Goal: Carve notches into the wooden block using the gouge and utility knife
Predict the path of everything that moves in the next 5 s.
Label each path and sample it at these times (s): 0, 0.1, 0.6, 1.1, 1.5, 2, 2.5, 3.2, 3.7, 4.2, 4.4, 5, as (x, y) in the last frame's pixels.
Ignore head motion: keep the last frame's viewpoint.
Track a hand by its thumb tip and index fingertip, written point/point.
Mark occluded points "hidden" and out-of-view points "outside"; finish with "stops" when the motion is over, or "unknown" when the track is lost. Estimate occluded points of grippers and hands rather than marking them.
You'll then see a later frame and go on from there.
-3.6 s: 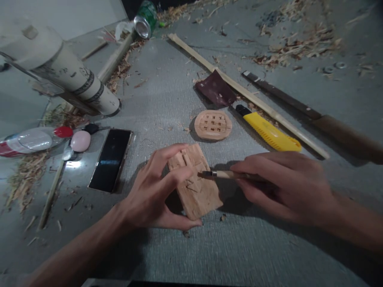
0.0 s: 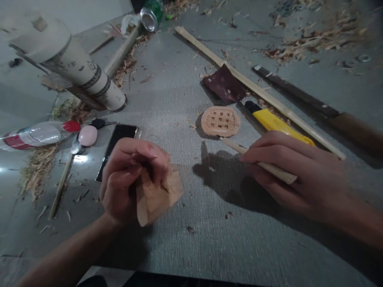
rectangular wooden block: (159, 195) (151, 196) (205, 161) (203, 148) (209, 147) (218, 152) (212, 169) (214, 154) (212, 154) (216, 155) (216, 166) (211, 164)
small wooden-handled gouge: (257, 160) (257, 159) (313, 161) (273, 142) (273, 152) (272, 167) (262, 180) (255, 174) (254, 160) (249, 166) (248, 165) (244, 165)
left hand: (147, 163)/(159, 162) (145, 157)/(152, 163) (234, 85)/(266, 118) (212, 74)/(241, 107) (244, 78)/(264, 114) (281, 115)/(279, 131) (251, 157)/(274, 158) (256, 151)/(261, 137) (208, 158)/(242, 142) (214, 156)/(236, 148) (215, 151)/(233, 149) (230, 168)/(236, 175)
right hand: (250, 164)/(241, 166) (250, 165)/(242, 167) (326, 140)/(290, 154) (292, 118)/(266, 136) (273, 145)/(276, 148) (261, 172)/(265, 173) (249, 186)/(252, 185) (242, 178)/(244, 177) (256, 166)/(247, 160) (247, 177)/(241, 169) (243, 175)/(241, 170) (243, 174)/(239, 172)

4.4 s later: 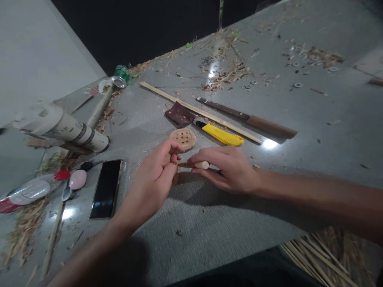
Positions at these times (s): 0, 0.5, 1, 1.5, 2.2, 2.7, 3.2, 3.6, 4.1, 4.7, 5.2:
rectangular wooden block: (176, 171) (174, 172) hidden hidden hidden hidden hidden hidden hidden (168, 176) (169, 177)
small wooden-handled gouge: (194, 165) (193, 166) (193, 163) (193, 159) (189, 159) (188, 158) (188, 156) (187, 156) (175, 162) (161, 166) hidden
long metal file with wooden handle: (245, 118) (245, 118) (245, 118) (251, 146) (263, 194) (261, 199) (263, 161) (235, 121) hidden hidden hidden
left hand: (173, 162)/(183, 157) (187, 170)/(190, 174) (181, 167)/(189, 173) (187, 162)/(191, 167) (186, 162)/(190, 168) (185, 162)/(189, 169) (184, 161)/(188, 167) (184, 162)/(187, 167) (180, 165)/(182, 169) (176, 166)/(179, 164) unknown

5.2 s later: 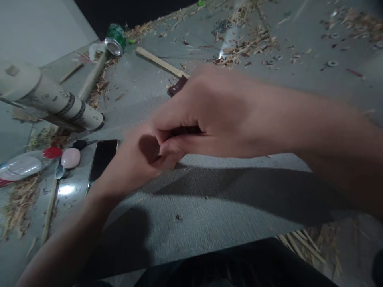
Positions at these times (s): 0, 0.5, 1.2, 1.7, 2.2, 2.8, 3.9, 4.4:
small wooden-handled gouge: hidden hidden (182, 141) (182, 136) (171, 150) (176, 147) (173, 147) (177, 145)
long metal file with wooden handle: hidden hidden hidden hidden hidden (235, 100) (255, 176) (259, 175)
right hand: (157, 148)/(183, 150) (168, 139)/(181, 147) (191, 122)/(200, 130) (185, 125)/(195, 144) (168, 134)/(182, 150) (246, 54)/(244, 60) (274, 201)/(277, 201) (277, 205)/(283, 209)

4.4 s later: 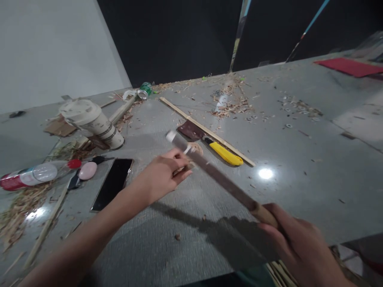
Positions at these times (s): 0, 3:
left hand: (188, 170)/(182, 178) (179, 159)/(178, 168)
right hand: (256, 220)/(262, 227) (200, 123)/(216, 138)

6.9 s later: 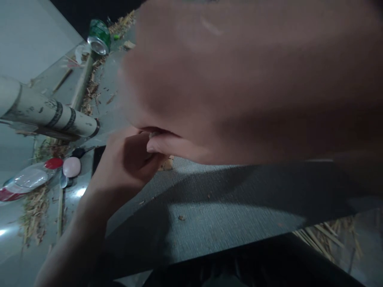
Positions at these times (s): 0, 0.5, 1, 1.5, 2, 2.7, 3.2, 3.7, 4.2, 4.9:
long metal file with wooden handle: hidden hidden hidden (265, 76) (279, 77) (249, 140) (196, 110) (174, 142) (166, 122) (170, 126)

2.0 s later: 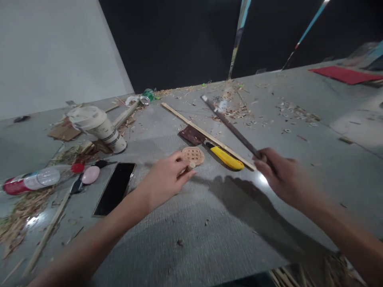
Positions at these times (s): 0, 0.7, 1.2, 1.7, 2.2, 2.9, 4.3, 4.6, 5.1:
long metal file with wooden handle: (251, 148) (236, 178) (211, 155) (195, 169) (194, 157) (196, 159) (197, 151) (230, 120) (230, 134)
right hand: (252, 161)/(254, 162) (240, 194)/(242, 195) (219, 179)/(232, 188) (202, 188)/(219, 194) (202, 181)/(218, 187) (203, 184)/(221, 187) (202, 172)/(218, 175) (230, 132)/(239, 136) (232, 139)/(241, 143)

